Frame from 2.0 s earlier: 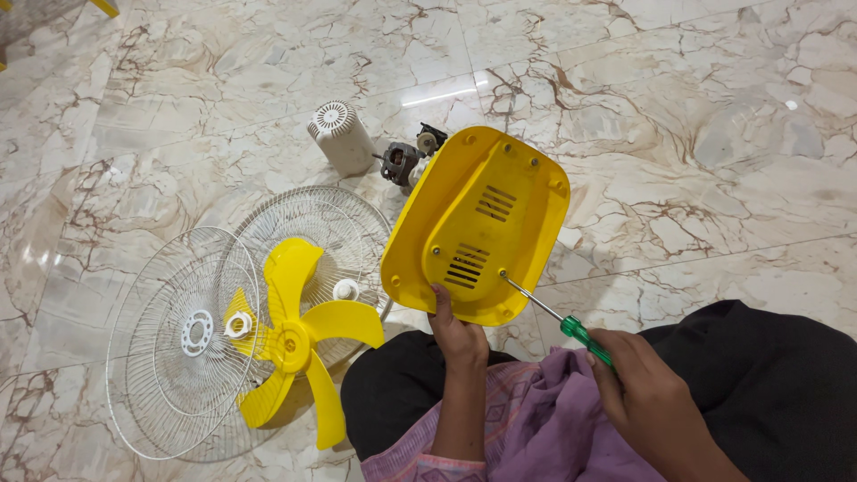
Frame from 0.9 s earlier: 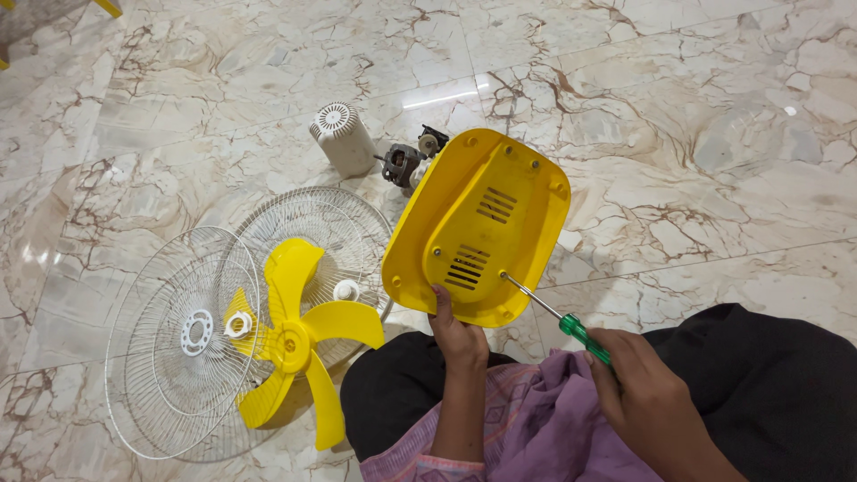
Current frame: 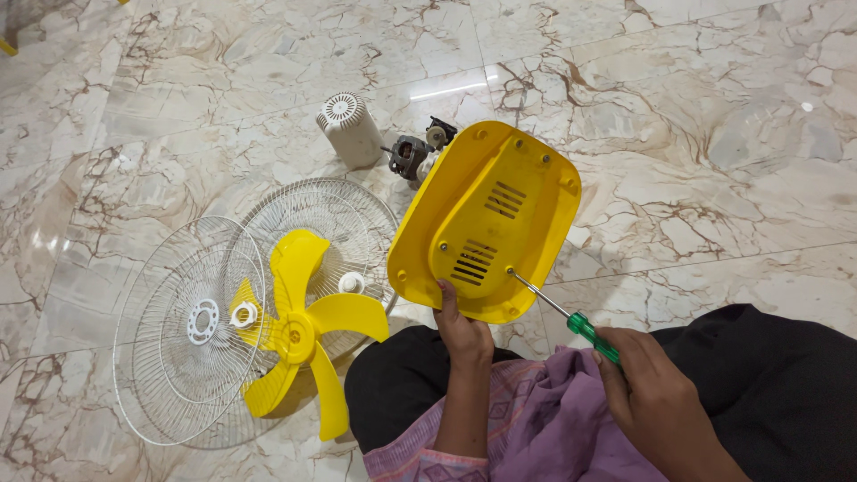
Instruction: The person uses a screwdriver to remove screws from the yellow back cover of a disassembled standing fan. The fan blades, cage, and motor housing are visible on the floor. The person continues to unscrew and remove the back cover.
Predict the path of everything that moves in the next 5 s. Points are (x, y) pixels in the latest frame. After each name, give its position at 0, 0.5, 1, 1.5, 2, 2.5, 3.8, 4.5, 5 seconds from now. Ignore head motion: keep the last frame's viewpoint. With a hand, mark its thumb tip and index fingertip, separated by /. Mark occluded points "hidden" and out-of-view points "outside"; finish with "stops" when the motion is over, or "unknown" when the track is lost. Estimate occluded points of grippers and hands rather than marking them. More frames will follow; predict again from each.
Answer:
yellow fan base with stand and motor: (485, 221) (486, 222) (491, 221) (494, 222) (509, 226) (514, 225) (515, 230) (489, 218) (493, 221)
green-handled screwdriver: (573, 320) (574, 320) (571, 319) (575, 323) (580, 324) (590, 325) (583, 325) (572, 322) (566, 324)
left hand: (440, 284)/(443, 261) (441, 285)/(443, 263) (446, 283)/(448, 261) (451, 286)/(453, 263) (469, 284)/(469, 263) (475, 282)/(477, 262) (472, 282)/(476, 263) (447, 283)/(450, 260) (451, 285)/(453, 263)
right hand: (599, 362)/(606, 333) (598, 362)/(604, 333) (589, 340)/(598, 335) (590, 356)/(605, 334) (586, 334)/(607, 335) (609, 329)/(603, 349) (594, 330)/(604, 335) (588, 353)/(581, 330) (578, 358)/(582, 333)

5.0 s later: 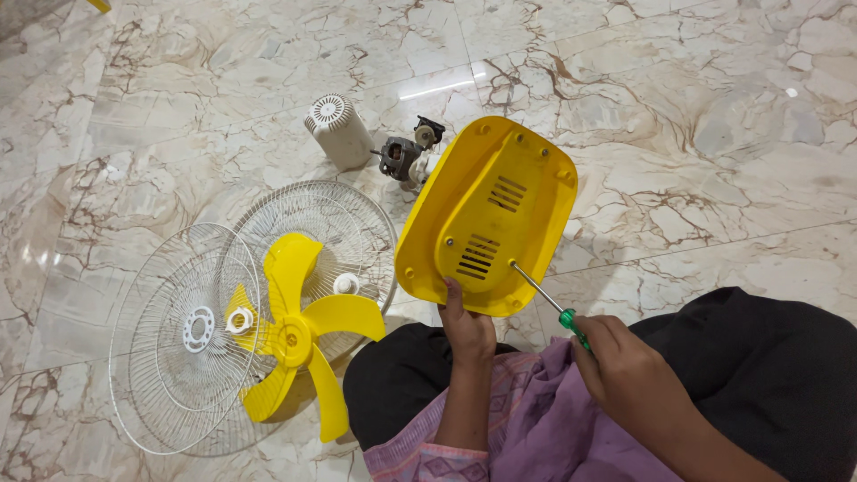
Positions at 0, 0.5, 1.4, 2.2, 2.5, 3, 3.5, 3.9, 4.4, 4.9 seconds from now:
yellow fan base with stand and motor: (487, 216) (494, 214) (483, 211) (467, 216) (466, 216) (465, 217) (466, 217) (468, 217) (470, 217) (493, 217)
green-handled screwdriver: (564, 315) (579, 306) (570, 307) (570, 308) (569, 312) (576, 297) (571, 298) (570, 298) (563, 301) (576, 292)
left hand: (448, 281)/(449, 259) (457, 283)/(458, 259) (445, 285)/(446, 260) (434, 292)/(443, 261) unknown
right hand: (576, 348)/(579, 323) (599, 318)/(596, 330) (593, 353)/(588, 323) (595, 344)/(589, 315) (601, 353)/(591, 319) (611, 337)/(599, 307) (606, 341)/(592, 307) (605, 343)/(592, 308) (604, 352)/(582, 311) (591, 309)/(594, 293)

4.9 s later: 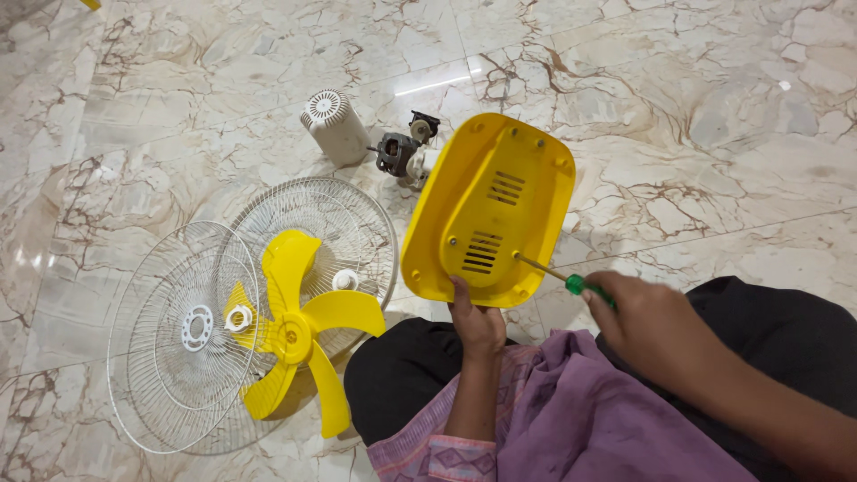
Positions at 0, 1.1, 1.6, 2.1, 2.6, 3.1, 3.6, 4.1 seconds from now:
yellow fan base with stand and motor: (489, 210) (494, 209) (487, 207) (489, 207) (502, 212) (508, 215) (501, 212) (511, 222)
green-handled screwdriver: (572, 283) (579, 286) (580, 289) (580, 286) (580, 290) stops
left hand: (454, 281)/(454, 257) (457, 274)/(456, 254) (451, 276)/(449, 253) (452, 274)/(449, 251) (464, 273)/(466, 253) (472, 272)/(475, 255) (462, 273)/(467, 257) (474, 276)/(474, 260)
right hand: (586, 298)/(589, 283) (616, 330)/(607, 295) (613, 299)/(603, 306) (608, 326)/(602, 284) (599, 318)/(591, 296) (611, 295)/(603, 315) (612, 338)/(592, 301) (592, 318)/(597, 309)

